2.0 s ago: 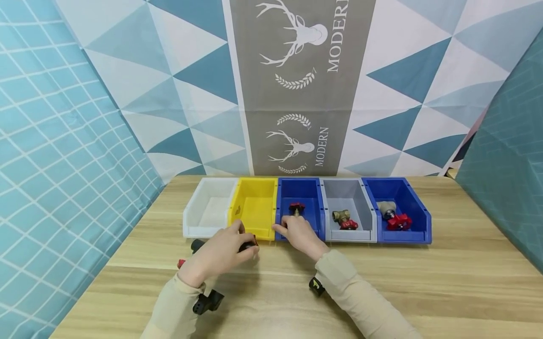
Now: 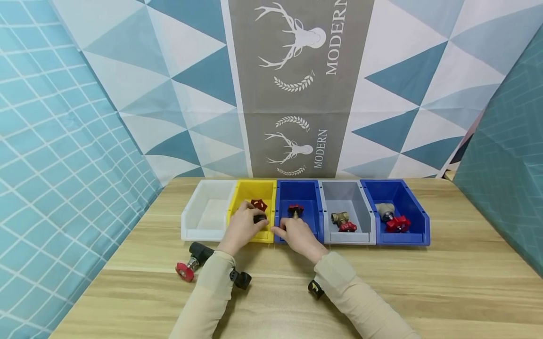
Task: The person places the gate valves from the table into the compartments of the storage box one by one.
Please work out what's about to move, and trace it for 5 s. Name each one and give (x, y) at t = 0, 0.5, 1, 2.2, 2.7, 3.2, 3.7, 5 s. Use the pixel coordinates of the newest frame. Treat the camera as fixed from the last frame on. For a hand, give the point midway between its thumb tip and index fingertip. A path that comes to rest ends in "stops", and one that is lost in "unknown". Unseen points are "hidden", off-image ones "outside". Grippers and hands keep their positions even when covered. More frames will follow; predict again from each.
left hand: (261, 220) (261, 221) (259, 225) (259, 230) (249, 231) (217, 237) (204, 251) (192, 260)

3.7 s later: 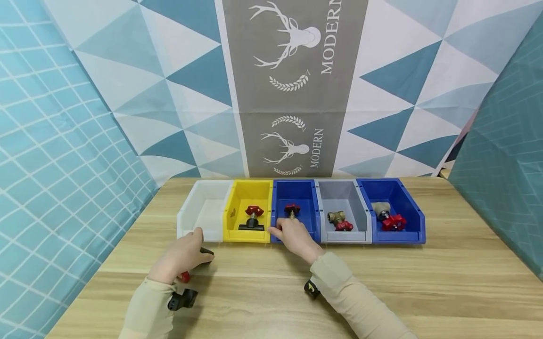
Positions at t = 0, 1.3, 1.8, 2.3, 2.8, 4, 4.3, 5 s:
large black gate valve with red handwheel: (193, 261) (194, 260) (196, 258) (199, 257) (202, 251) (204, 207) (205, 208) (208, 215)
left hand: (200, 251) (188, 261) (188, 254) (193, 255) (197, 250) (195, 208) (197, 210) (199, 216)

